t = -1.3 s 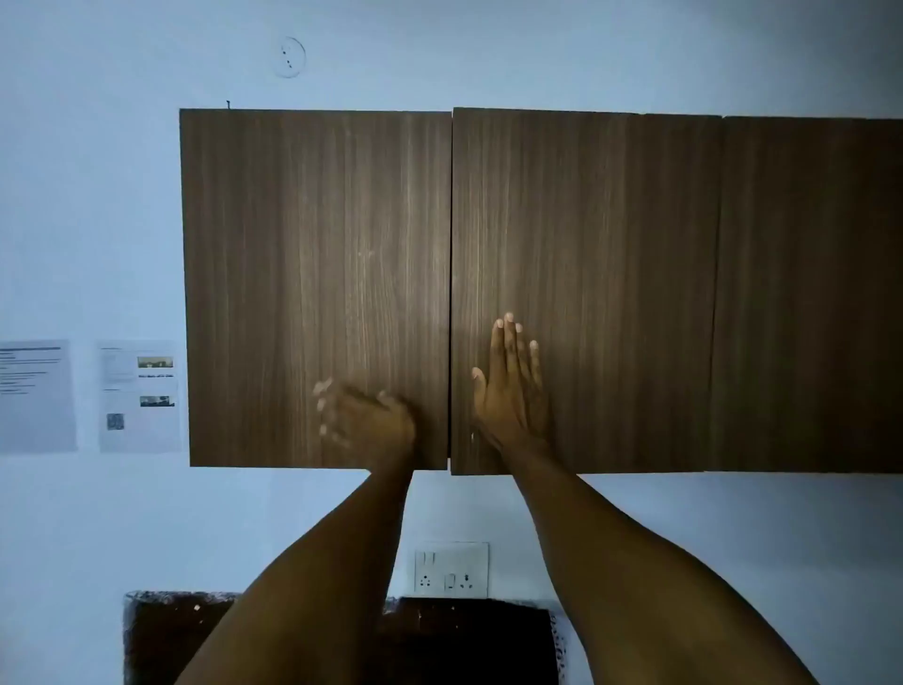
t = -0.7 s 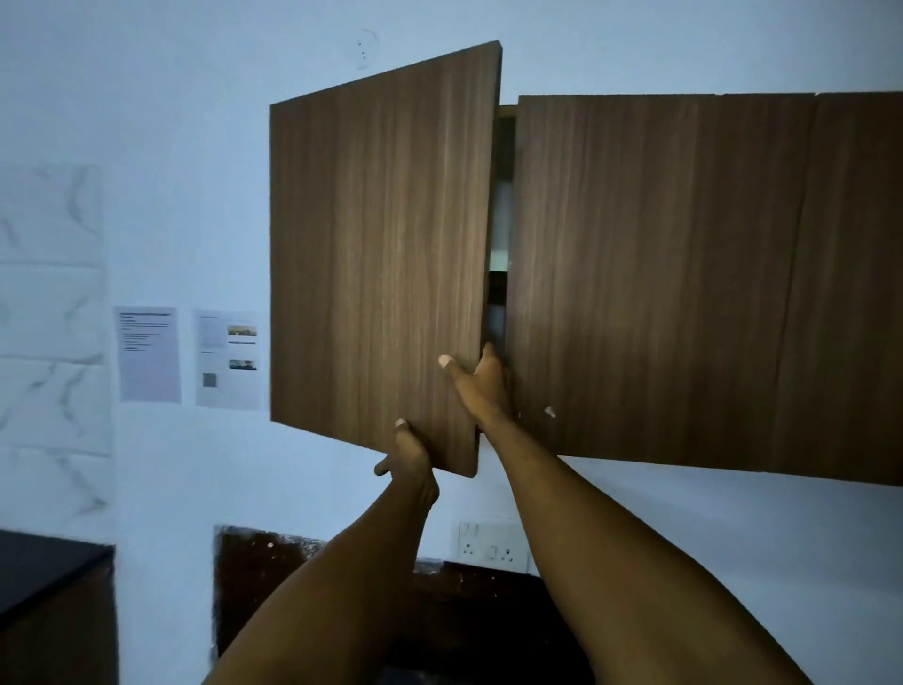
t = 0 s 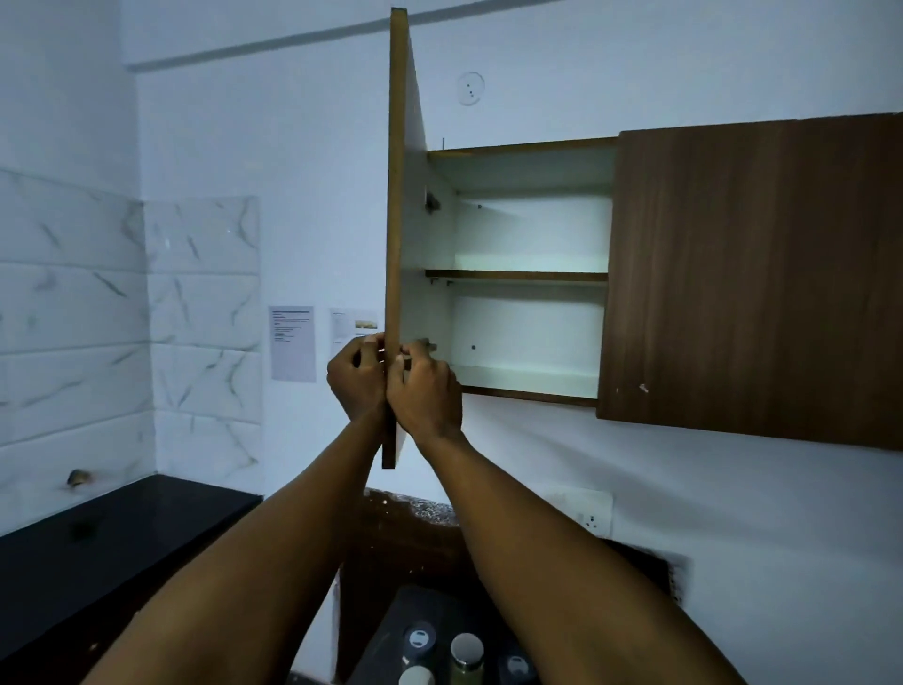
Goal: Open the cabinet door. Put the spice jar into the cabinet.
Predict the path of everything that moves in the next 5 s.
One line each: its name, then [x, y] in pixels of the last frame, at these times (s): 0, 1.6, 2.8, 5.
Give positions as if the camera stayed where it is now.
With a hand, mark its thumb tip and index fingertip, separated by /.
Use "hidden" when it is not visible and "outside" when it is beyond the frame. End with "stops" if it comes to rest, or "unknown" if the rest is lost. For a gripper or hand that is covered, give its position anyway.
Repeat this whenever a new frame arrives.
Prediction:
wooden cabinet door: [405, 247] [360, 315] stops
wooden cabinet door: [698, 277] [770, 270] outside outside
left hand: [367, 345]/[387, 341] [662, 356]/[644, 362] unknown
right hand: [396, 356]/[401, 356] [693, 348]/[705, 333] [811, 447]/[806, 409] [555, 396]/[573, 361]

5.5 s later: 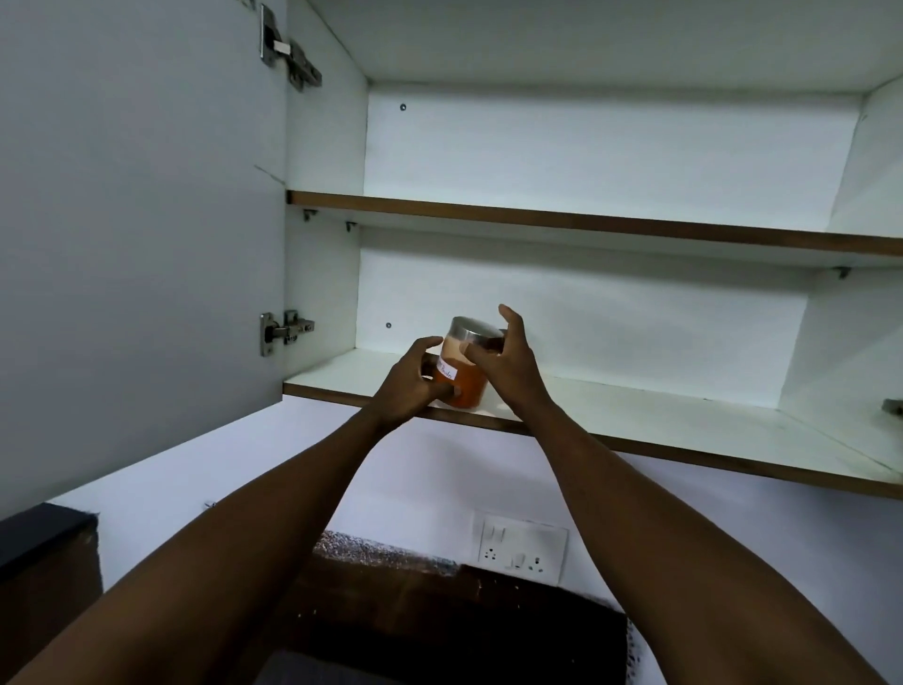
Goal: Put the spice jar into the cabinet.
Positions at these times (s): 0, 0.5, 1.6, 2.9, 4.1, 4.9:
steel-lidded jar of orange powder: [467, 364] [428, 356] [404, 338] stops
right hand: [464, 347]/[497, 308] [428, 365]/[433, 357] [409, 345]/[419, 347] [410, 343]/[422, 348] outside outside

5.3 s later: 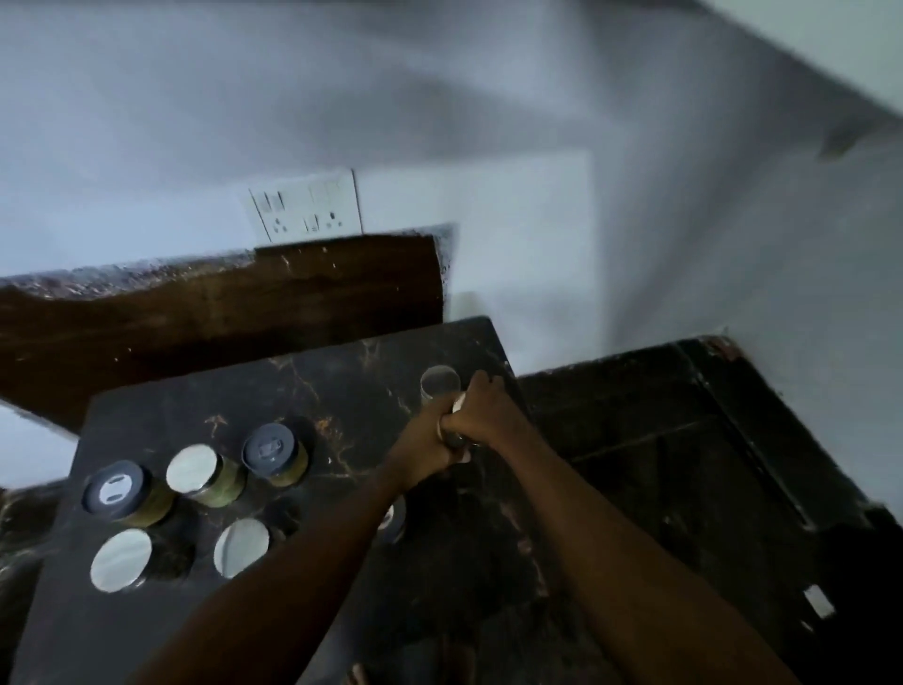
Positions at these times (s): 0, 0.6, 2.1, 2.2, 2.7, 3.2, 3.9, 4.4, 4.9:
steel-lidded jar of black pepper: [456, 424] outside outside outside outside outside outside outside outside
left hand: [468, 456]/[464, 398] outside outside outside outside outside outside outside outside
right hand: [439, 425]/[474, 382] outside outside outside outside outside outside outside outside

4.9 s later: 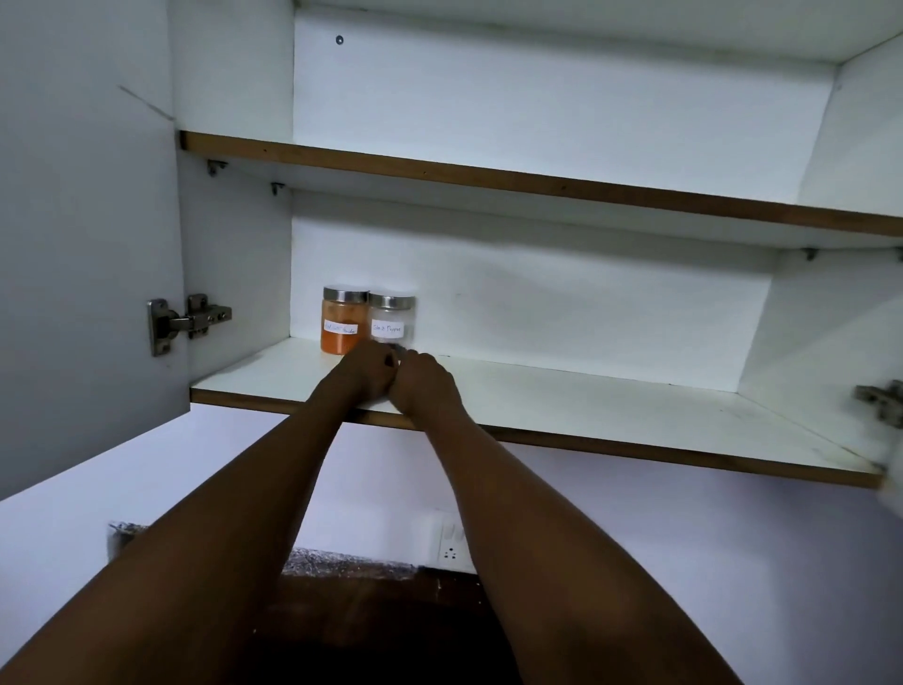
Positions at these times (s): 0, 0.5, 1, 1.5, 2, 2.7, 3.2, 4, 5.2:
dark-lidded jar of tan powder: hidden outside outside outside outside [522, 627] [425, 359] [436, 343] [445, 338]
left hand: [393, 368]/[396, 369] [428, 547]/[438, 515] outside outside outside [523, 567]/[481, 432] [442, 356]/[422, 292] [396, 369]/[410, 341] [407, 364]/[414, 332]
right hand: [401, 379]/[397, 358] [433, 565]/[429, 543] outside outside outside [453, 596]/[509, 490] [418, 369]/[454, 328] [455, 360]/[467, 350] [462, 354]/[468, 345]

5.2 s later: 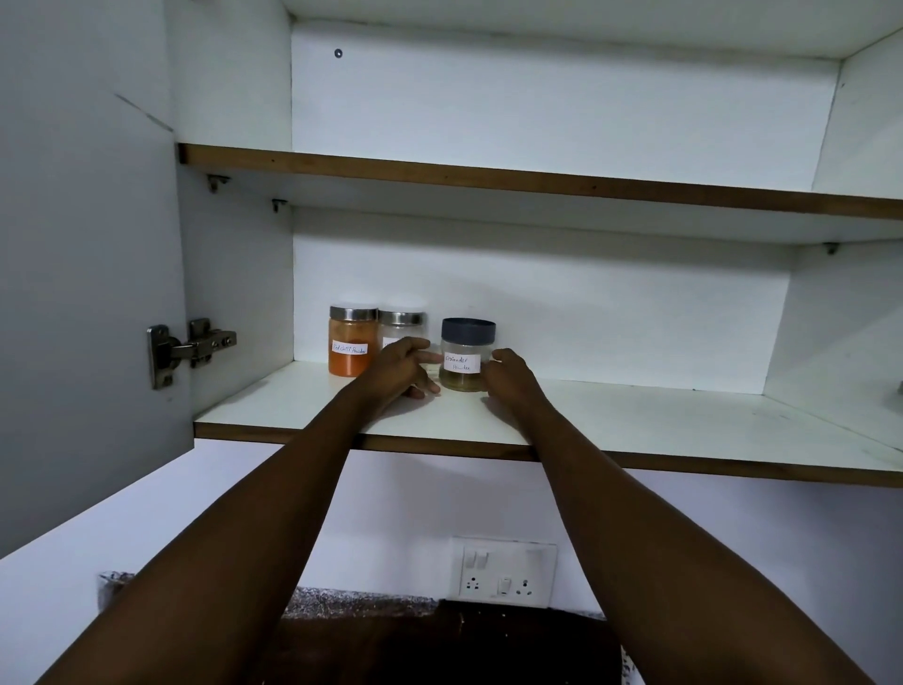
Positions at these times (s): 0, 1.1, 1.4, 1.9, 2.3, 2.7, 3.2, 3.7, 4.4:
dark-lidded jar of tan powder: [466, 354] [451, 352] [450, 352] [450, 350] stops
left hand: [425, 384]/[429, 350] [424, 390]/[440, 369] [427, 393]/[440, 375] [430, 394]/[440, 380] [436, 405]/[443, 404] [581, 518]/[597, 496] outside outside outside/[718, 674]
right hand: [481, 371]/[486, 361] [481, 382]/[468, 379] [480, 386]/[471, 381] [478, 390]/[472, 384] [467, 405]/[463, 407] [628, 513]/[608, 487] outside outside outside/[718, 653]

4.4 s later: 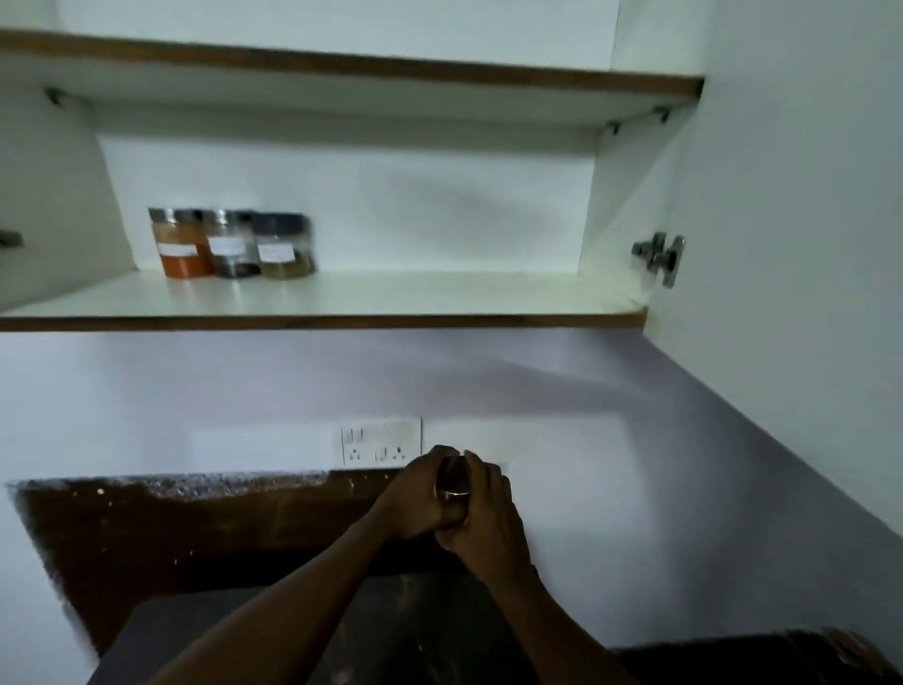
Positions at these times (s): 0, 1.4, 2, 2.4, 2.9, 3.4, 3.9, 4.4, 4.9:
steel-lidded jar of brown powder: [453, 490] [333, 250] [332, 247] [334, 248] [320, 245] [318, 245] [317, 245] [317, 243] [319, 237]
left hand: [467, 509]/[466, 466] [312, 260]/[313, 264] [303, 264]/[303, 257] [302, 264]/[301, 257] [286, 248]/[284, 253] [283, 247]/[265, 229] [287, 246]/[265, 229] [292, 245]/[263, 229] [310, 288]/[315, 290]
right hand: [436, 518]/[467, 452] [308, 245]/[336, 218] [336, 222]/[320, 214] [319, 223]/[331, 215] [324, 220]/[321, 214] [327, 221]/[322, 213] [325, 220]/[321, 215] [326, 223]/[321, 215] [325, 301]/[315, 268]

